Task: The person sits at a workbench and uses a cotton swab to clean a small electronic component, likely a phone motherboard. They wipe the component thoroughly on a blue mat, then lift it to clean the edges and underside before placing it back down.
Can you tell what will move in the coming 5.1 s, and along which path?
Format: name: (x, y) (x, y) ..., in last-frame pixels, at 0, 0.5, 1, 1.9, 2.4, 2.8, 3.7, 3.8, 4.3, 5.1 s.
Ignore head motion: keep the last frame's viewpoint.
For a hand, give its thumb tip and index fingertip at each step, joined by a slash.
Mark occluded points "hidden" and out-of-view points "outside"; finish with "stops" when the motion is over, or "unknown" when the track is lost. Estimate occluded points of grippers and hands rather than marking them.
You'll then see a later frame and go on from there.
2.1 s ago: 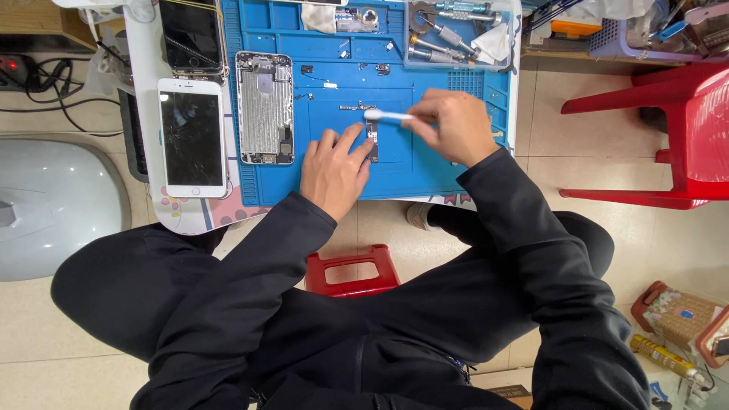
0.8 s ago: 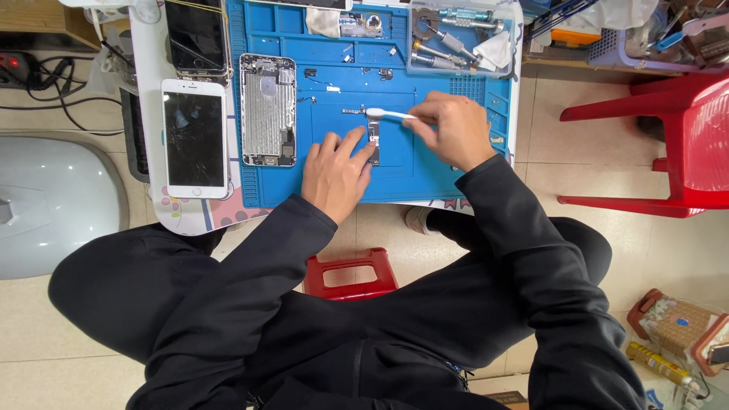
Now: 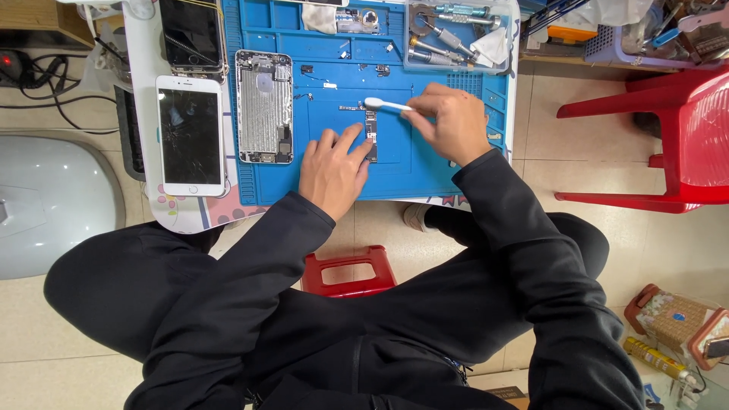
white and pink toothbrush: (403, 107) (406, 108) (400, 116) (413, 98) (436, 109) (423, 118) (409, 132) (411, 131) (412, 144) (406, 159)
left hand: (365, 159)/(368, 146) (366, 159)/(369, 146) (365, 159)/(369, 145) (363, 158)/(367, 142) (378, 164)/(363, 100) (367, 164)/(362, 97) (387, 170)/(381, 100) (393, 173)/(385, 97) (390, 163)/(364, 82) (386, 196)/(378, 108)
right hand: (407, 112)/(405, 113) (409, 111)/(408, 115) (405, 117)/(404, 117) (413, 100)/(416, 103) (436, 115)/(429, 114) (427, 125)/(418, 124) (386, 136)/(381, 146) (388, 137)/(384, 146) (416, 142)/(406, 150) (404, 159)/(395, 165)

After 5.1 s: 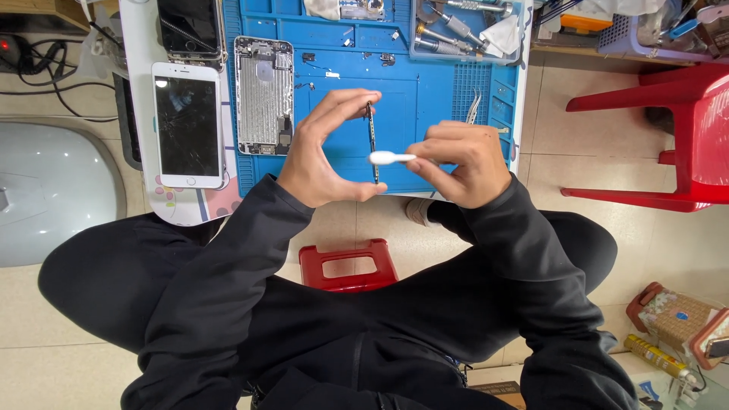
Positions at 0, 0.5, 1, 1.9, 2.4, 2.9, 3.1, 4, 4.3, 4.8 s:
white and pink toothbrush: (410, 157) (415, 137) (408, 168) (395, 165) (399, 162) (399, 160) (402, 154) (395, 179) (399, 163) (399, 159)
phone motherboard: (372, 141) (383, 168) (369, 144) (361, 144) (369, 161) (374, 159) (374, 157) (366, 156) stops
left hand: (388, 195)/(381, 103) (392, 220)/(395, 125) (385, 204)/(376, 104) (371, 211)/(364, 94) (376, 226)/(376, 107) (392, 224)/(381, 104) (390, 221)/(378, 101) (378, 220)/(374, 102) (374, 224)/(374, 105) (368, 219)/(371, 105)
right hand: (408, 157)/(398, 163) (411, 142)/(400, 151) (405, 163)/(388, 171) (390, 164)/(375, 167) (394, 156)/(383, 158) (399, 155)/(387, 158) (398, 161)/(386, 163) (392, 170)/(382, 174) stops

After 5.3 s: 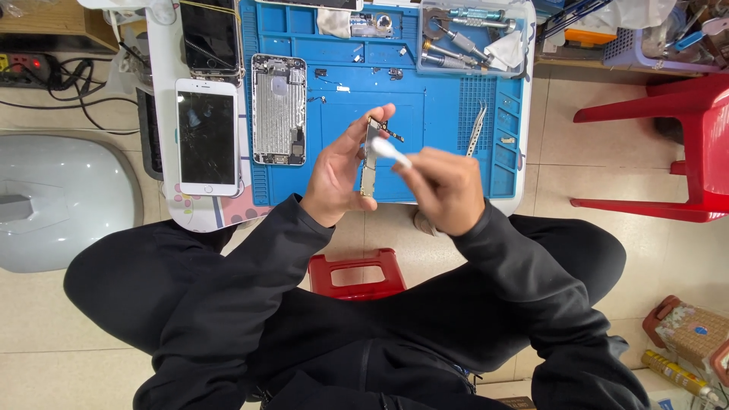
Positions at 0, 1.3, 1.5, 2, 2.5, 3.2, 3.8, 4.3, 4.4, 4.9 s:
white and pink toothbrush: (406, 163) (419, 137) (417, 145) (412, 150) (407, 149) (409, 149) (408, 154) (410, 150) (413, 144) (415, 143)
phone motherboard: (370, 158) (380, 166) (390, 176) (385, 172) (390, 172) (390, 171) (389, 178) (389, 172) (388, 167) (383, 168)
left hand: (377, 222)/(380, 110) (398, 232)/(383, 112) (409, 238)/(391, 123) (413, 224)/(384, 117) (414, 218)/(391, 121) (411, 218)/(390, 124) (415, 223)/(391, 128) (414, 221)/(393, 126) (414, 220)/(391, 124) (407, 220)/(379, 121)
right hand: (400, 167)/(389, 173) (412, 143)/(400, 153) (412, 147)/(401, 157) (404, 149)/(395, 160) (403, 151)/(392, 165) (398, 154)/(400, 188) (399, 154)/(397, 190) (402, 153)/(398, 185) (403, 152)/(397, 182) (406, 150)/(394, 163)

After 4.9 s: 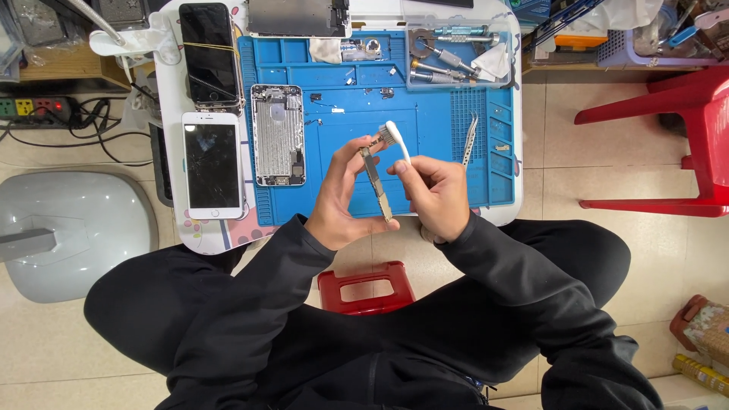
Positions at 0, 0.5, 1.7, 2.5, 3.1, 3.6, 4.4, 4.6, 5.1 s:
white and pink toothbrush: (407, 157) (400, 168) (406, 155) (432, 159) (421, 157) (392, 169) (401, 156) (401, 158) (396, 161)
phone motherboard: (376, 183) (382, 188) (379, 185) (377, 177) (356, 164) (357, 156) stops
left hand: (403, 232)/(369, 139) (413, 237)/(383, 145) (407, 237)/(378, 149) (402, 250)/(395, 153) (367, 160)/(375, 149) (363, 156)/(369, 150) stops
right hand: (398, 165)/(388, 177) (394, 167)/(385, 184) (399, 166)/(389, 177) (398, 161)/(398, 158) (420, 163)/(409, 161) (392, 177)/(385, 171) (403, 162)/(395, 155) (403, 163)/(394, 156) (399, 169)/(390, 165)

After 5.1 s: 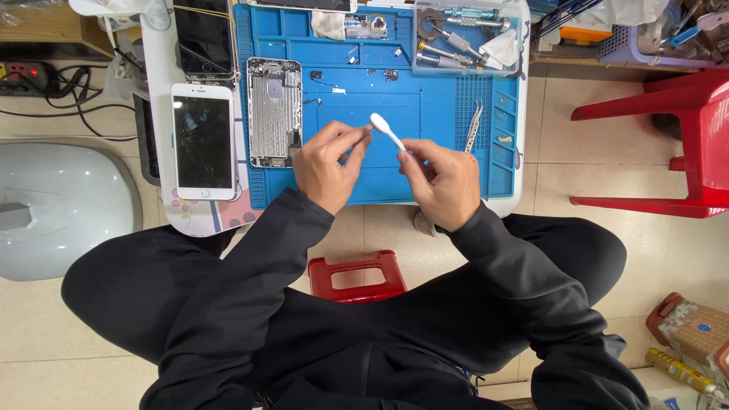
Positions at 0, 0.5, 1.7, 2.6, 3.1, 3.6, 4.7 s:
white and pink toothbrush: (401, 146) (411, 138) (203, 55) (194, 48) stops
phone motherboard: (361, 136) (361, 137) (267, 160) (357, 143) (411, 103) (442, 107) (428, 118)
left hand: (368, 135)/(371, 131) (364, 135)/(368, 127) (271, 165)/(282, 151) (347, 146)/(371, 127) (314, 132)/(287, 92) (299, 137)/(276, 84) (299, 135)/(261, 96)
right hand: (404, 154)/(394, 149) (411, 145)/(403, 139) (187, 24)/outside (359, 169)/(356, 166) (416, 126)/(413, 121) (443, 121)/(440, 118) (431, 133)/(428, 129)

